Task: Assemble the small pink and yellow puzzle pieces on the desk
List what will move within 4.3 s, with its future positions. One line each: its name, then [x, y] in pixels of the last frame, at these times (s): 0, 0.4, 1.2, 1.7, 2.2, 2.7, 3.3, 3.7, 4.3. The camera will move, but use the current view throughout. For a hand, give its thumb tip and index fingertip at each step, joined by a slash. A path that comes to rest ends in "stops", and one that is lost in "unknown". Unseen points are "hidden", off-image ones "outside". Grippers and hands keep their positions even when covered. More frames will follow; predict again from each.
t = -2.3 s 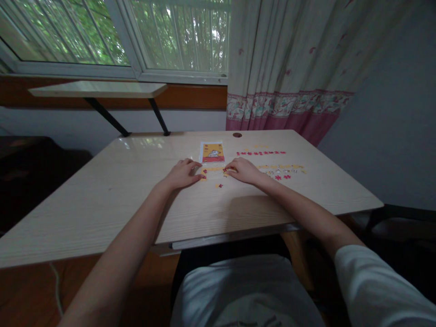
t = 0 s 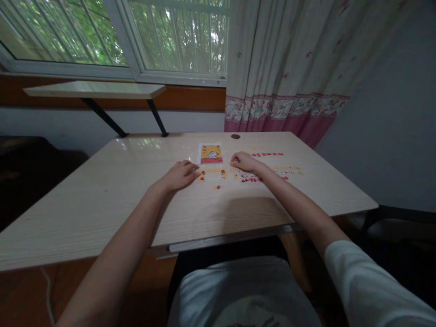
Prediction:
yellow puzzle piece with dark marking: [232, 164] [231, 163] [213, 167] [211, 168] [211, 168] [204, 182] [201, 185] stops
left hand: [199, 173]/[198, 169] [198, 173]/[198, 169] [214, 170]/[212, 172] [209, 169]/[207, 172] [207, 168]/[206, 171] [196, 174]/[197, 172] [199, 180]/[198, 172] stops
right hand: [232, 165]/[232, 162] [232, 164]/[229, 160] [214, 168]/[215, 166] [215, 171]/[214, 167] [215, 172]/[215, 168] [206, 181]/[206, 180] [203, 186]/[204, 183] stops

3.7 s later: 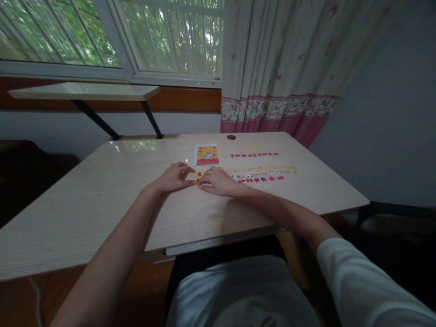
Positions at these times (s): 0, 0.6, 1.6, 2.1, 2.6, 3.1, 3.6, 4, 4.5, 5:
right hand: [200, 188]/[198, 185] [201, 187]/[199, 185] [218, 171]/[215, 172] [223, 173]/[221, 170] [224, 172]/[221, 169] [222, 175]/[220, 172] [224, 171]/[220, 172] [219, 174]/[222, 172] stops

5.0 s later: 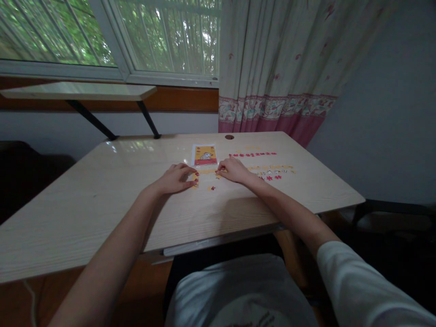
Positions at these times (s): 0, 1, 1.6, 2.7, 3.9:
yellow puzzle piece with red spot: [212, 188] [212, 189] [206, 171] stops
left hand: [196, 182]/[196, 173] [196, 182]/[195, 172] [199, 172]/[200, 174] [204, 173]/[202, 176] [203, 173]/[202, 174]
right hand: [217, 172]/[220, 171] [215, 190]/[213, 189] [208, 174]/[206, 170] [209, 173]/[208, 169] [208, 176]/[208, 173]

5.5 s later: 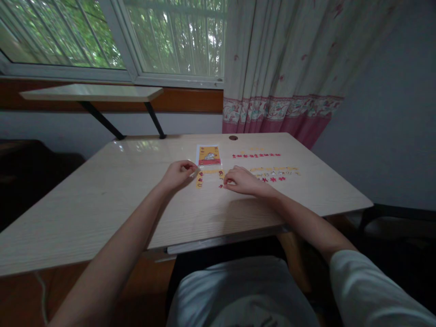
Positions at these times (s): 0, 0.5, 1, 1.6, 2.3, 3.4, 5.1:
small yellow puzzle piece: hidden hidden hidden hidden [243, 152] [226, 170] [264, 147]
right hand: [225, 186]/[225, 185] [229, 179]/[229, 181] [228, 182]/[228, 183] [249, 154]/[247, 156] [243, 153]/[246, 155] [227, 176]/[226, 171] [265, 145]/[265, 145]

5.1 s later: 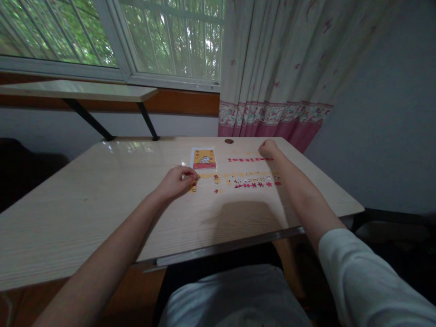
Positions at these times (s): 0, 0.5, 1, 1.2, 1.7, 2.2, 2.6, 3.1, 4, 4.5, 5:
small yellow puzzle piece: hidden [251, 152] [247, 153] [246, 152] [234, 159] [218, 185] [219, 189] [219, 190] stops
left hand: [195, 176]/[197, 178] [195, 177]/[196, 178] [194, 177]/[197, 178] [195, 178]/[197, 179] [195, 178]/[198, 179] [210, 197]/[216, 196] [211, 197]/[217, 197] [210, 197]/[217, 197] [196, 182]/[201, 183] [191, 180]/[196, 181] [191, 180]/[195, 181]
right hand: [261, 149]/[261, 150] [253, 152]/[255, 152] [246, 157]/[248, 155] [245, 158]/[246, 154] [234, 161]/[235, 157] [220, 188]/[218, 186] [222, 187]/[218, 188] [224, 187]/[220, 187] [220, 193]/[220, 188] [222, 196]/[222, 191] [222, 196]/[222, 192]

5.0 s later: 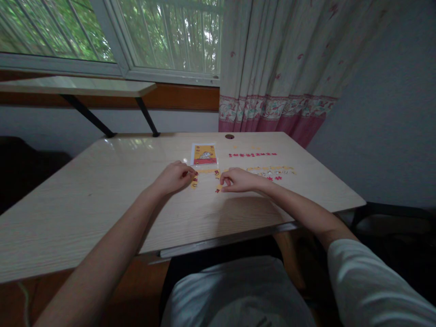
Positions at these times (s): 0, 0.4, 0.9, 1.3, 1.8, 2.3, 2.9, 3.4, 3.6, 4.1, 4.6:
small yellow puzzle piece: hidden hidden hidden hidden [291, 167] [291, 167] [291, 167] [291, 166] [291, 165] [259, 152] [220, 170]
left hand: [192, 176]/[196, 176] [192, 176]/[197, 176] [192, 175]/[196, 175] [192, 175]/[196, 175] [193, 174]/[195, 174] [192, 174]/[195, 174] [192, 174]/[195, 174] [193, 174]/[195, 174] [193, 174]/[195, 174] [202, 175]/[205, 176] [222, 176]/[220, 178]
right hand: [222, 191]/[222, 186] [222, 191]/[222, 186] [233, 173]/[233, 172] [278, 158]/[279, 158] [292, 162]/[295, 164] [290, 165]/[291, 164] [290, 168]/[292, 166] [291, 169]/[293, 167] [289, 168]/[292, 165] [258, 154]/[258, 152] [221, 174]/[218, 169]

